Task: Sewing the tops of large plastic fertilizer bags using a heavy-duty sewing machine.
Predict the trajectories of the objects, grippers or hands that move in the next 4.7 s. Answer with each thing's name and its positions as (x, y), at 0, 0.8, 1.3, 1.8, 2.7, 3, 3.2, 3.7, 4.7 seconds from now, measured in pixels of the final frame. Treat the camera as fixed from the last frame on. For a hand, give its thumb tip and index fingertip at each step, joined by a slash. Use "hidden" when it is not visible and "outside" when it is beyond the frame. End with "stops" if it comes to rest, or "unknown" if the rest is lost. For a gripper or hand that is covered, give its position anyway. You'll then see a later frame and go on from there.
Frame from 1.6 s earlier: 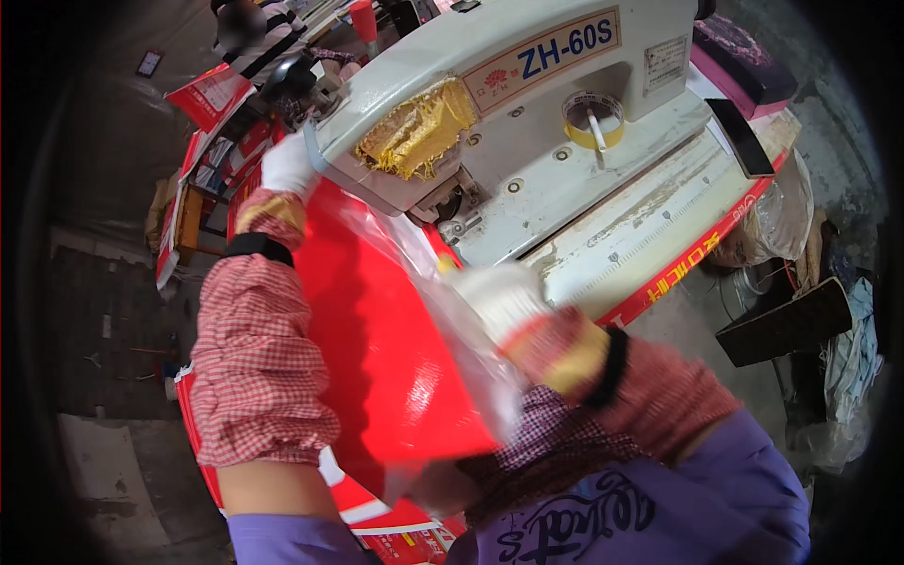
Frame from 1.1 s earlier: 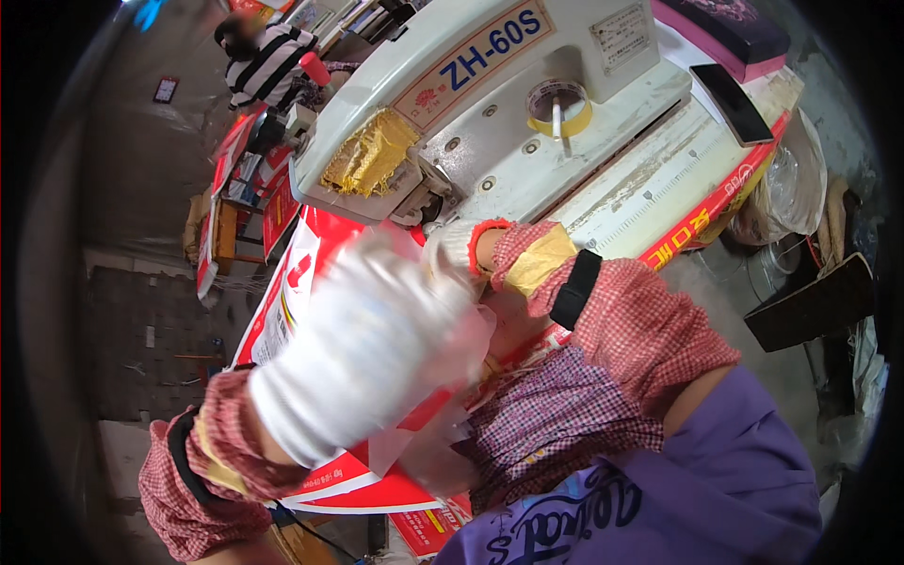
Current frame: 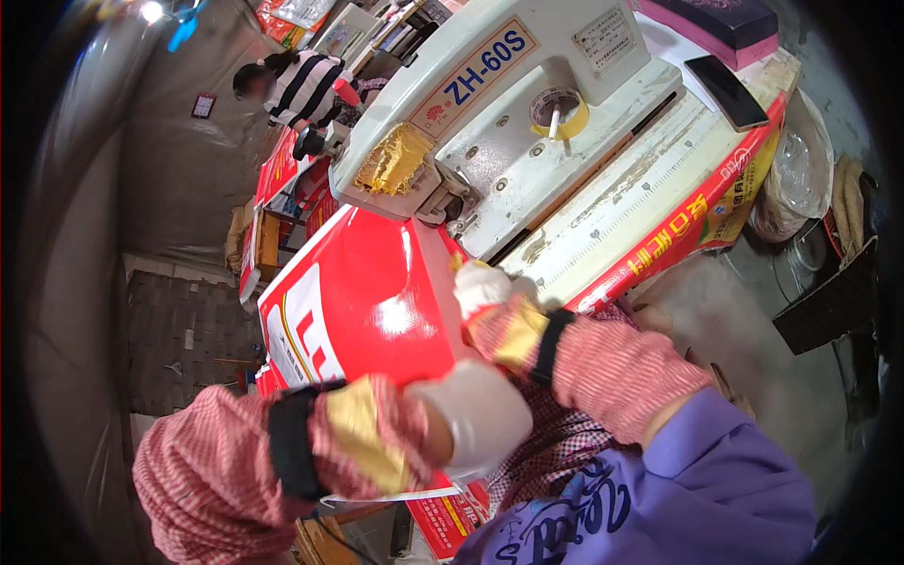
red LUXI fertilizer bag with clear liner: (353, 304) (314, 298) (302, 285) (274, 314) (313, 244) (337, 336) (331, 334) (326, 340) (324, 351)
left hand: (481, 441)/(471, 434) (487, 420)/(481, 421) (340, 380)/(344, 362) (436, 460)/(438, 450) (409, 341)/(387, 328) (539, 446)/(520, 440) (565, 407)/(542, 401) (456, 327)/(436, 316) (415, 340)/(412, 340)
right hand: (487, 298)/(489, 292) (440, 276)/(445, 276) (438, 296)/(448, 288) (427, 288)/(416, 304) (514, 304)/(524, 295) (488, 308)/(500, 291) (505, 316)/(513, 293) (461, 318)/(472, 292) (476, 311)/(483, 272)

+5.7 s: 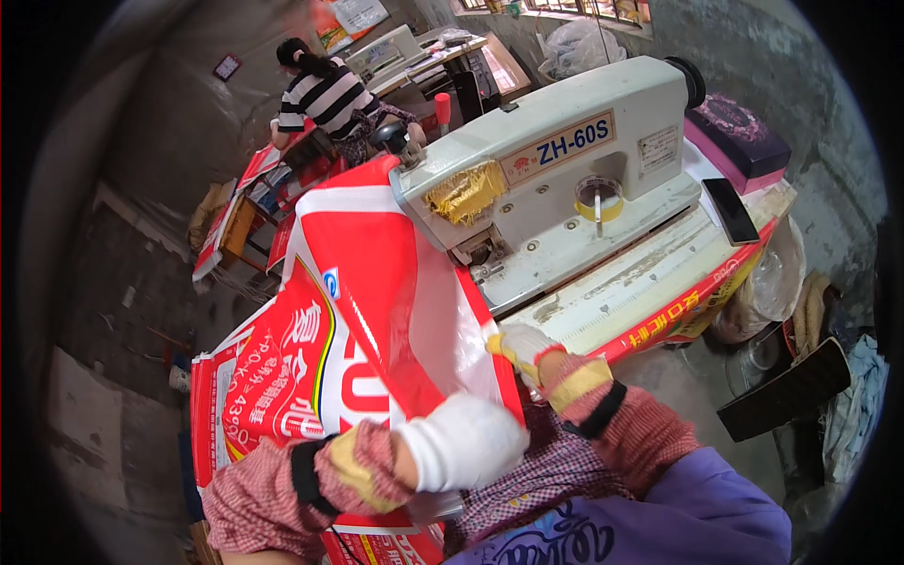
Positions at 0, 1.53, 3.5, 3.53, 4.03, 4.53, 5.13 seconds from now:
red LUXI fertilizer bag with clear liner: (332, 353) (293, 413) (387, 559) (379, 559) outside stops
red LUXI fertilizer bag with clear liner: (206, 417) (206, 417) (206, 417) (206, 417) (284, 450) (283, 445) (267, 455)
left hand: (520, 458)/(497, 449) (351, 534)/(354, 526) outside outside (404, 466)/(392, 462) (402, 464)/(392, 453) (379, 471)/(373, 463)
right hand: (489, 343)/(494, 351) (406, 538)/(406, 528) (462, 479)/(456, 478) (468, 479)/(462, 477) (472, 483)/(463, 485) (459, 429)/(451, 427) (371, 464)/(376, 453)

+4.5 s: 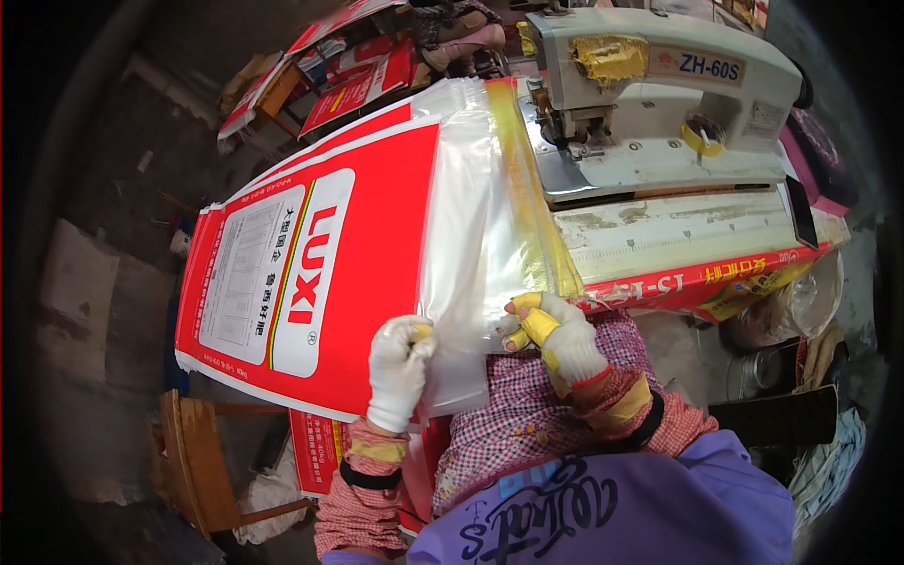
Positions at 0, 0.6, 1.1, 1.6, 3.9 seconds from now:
red LUXI fertilizer bag with clear liner: (311, 271) (311, 274) (300, 273) (294, 272) (369, 304)
left hand: (434, 343)/(426, 327) (411, 344)/(403, 333) (296, 321)/(289, 326) (359, 426)/(362, 429) (369, 14)/(356, 21)
right hand: (520, 311)/(507, 309) (402, 333)/(408, 322) (411, 358)/(416, 343) (399, 173)/(407, 175) (575, 237)/(571, 208)

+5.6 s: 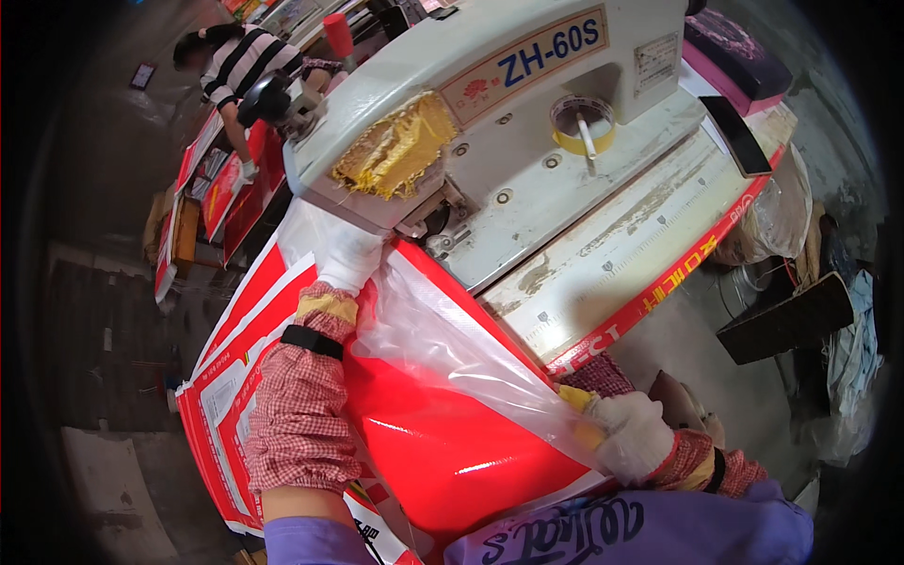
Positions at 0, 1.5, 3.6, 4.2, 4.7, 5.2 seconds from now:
red LUXI fertilizer bag with clear liner: (417, 431) (347, 307) (314, 351) (320, 390) (295, 335) (290, 323)
left hand: (383, 227)/(386, 210) (503, 454)/(529, 416) (560, 485)/(535, 479) (567, 504)/(561, 493) (431, 509)/(424, 505) (449, 367)/(442, 362)
right hand: (589, 405)/(567, 411) (441, 305)/(434, 294) (362, 224)/(363, 202) (463, 296)/(454, 293) (476, 346)/(484, 339) (433, 293)/(424, 288)

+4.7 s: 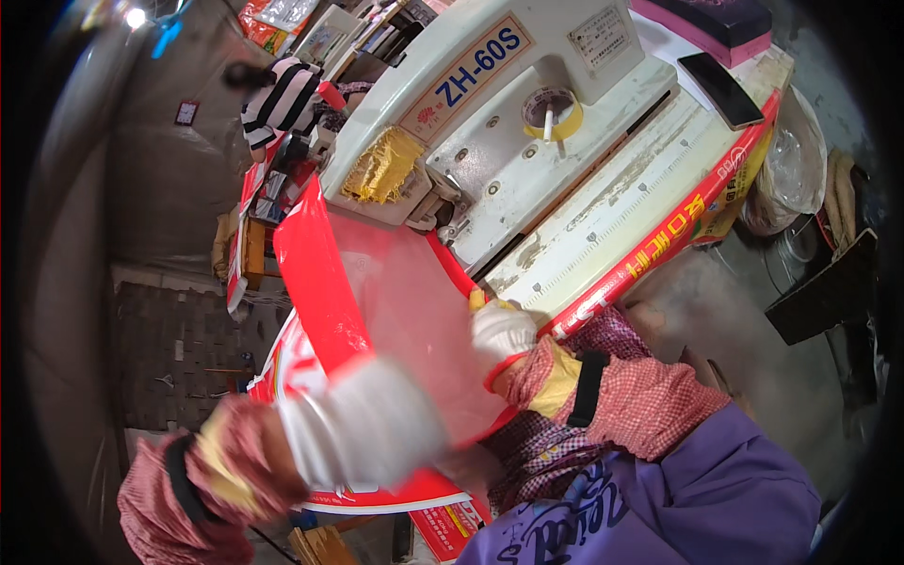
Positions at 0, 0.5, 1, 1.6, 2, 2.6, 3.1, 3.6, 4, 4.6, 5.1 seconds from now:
red LUXI fertilizer bag with clear liner: (325, 311) (316, 311) (251, 328) (283, 436) (285, 536) (411, 563) (467, 516) (469, 534) (454, 533) (389, 559) (389, 559)
red LUXI fertilizer bag with clear liner: (381, 492) (381, 492) (381, 492) (381, 492) (381, 492) (381, 492) (381, 492) (381, 492) (381, 492) (296, 490) (281, 508)
left hand: (403, 433)/(398, 430) (453, 336)/(449, 333) (319, 403)/(323, 407) (335, 504)/(348, 482) (362, 560)/(366, 547) outside (531, 550)/(538, 550) outside/(525, 564) (472, 554)/(461, 557) (467, 485)/(443, 480) (402, 486)/(393, 477)
right hand: (488, 322)/(495, 316) (447, 278)/(441, 276) (419, 300)/(401, 271) (400, 512)/(416, 500) (456, 310)/(435, 335) (444, 492)/(458, 476) (492, 503)/(486, 498) (484, 498)/(481, 496) (489, 479)/(489, 474) (475, 463)/(486, 451) (448, 470)/(490, 459)

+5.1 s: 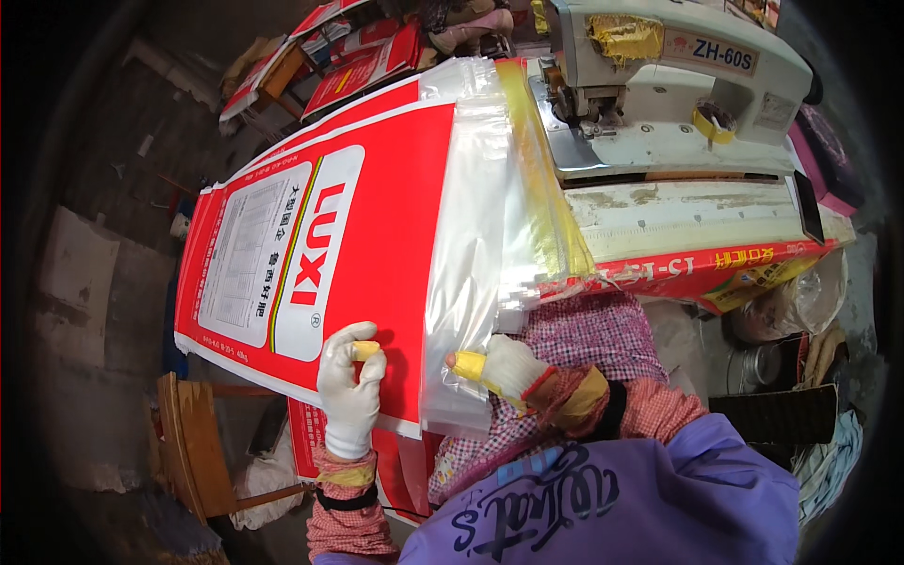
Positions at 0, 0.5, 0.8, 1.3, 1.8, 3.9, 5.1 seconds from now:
red LUXI fertilizer bag with clear liner: (314, 251) (316, 243) (312, 249) (315, 249) (306, 239) (337, 260) (321, 270)
left hand: (387, 357)/(375, 341) (316, 320)/(319, 313) (345, 352)/(342, 340) (428, 332)/(405, 295) (291, 277)/(280, 275) (406, 94)/(406, 93) (435, 52)/(418, 62)
right hand: (443, 364)/(483, 374) (477, 365)/(491, 354) (440, 280)/(448, 292) (406, 295)/(426, 295) (395, 386)/(381, 378) (361, 224)/(353, 217) (421, 184)/(415, 164)

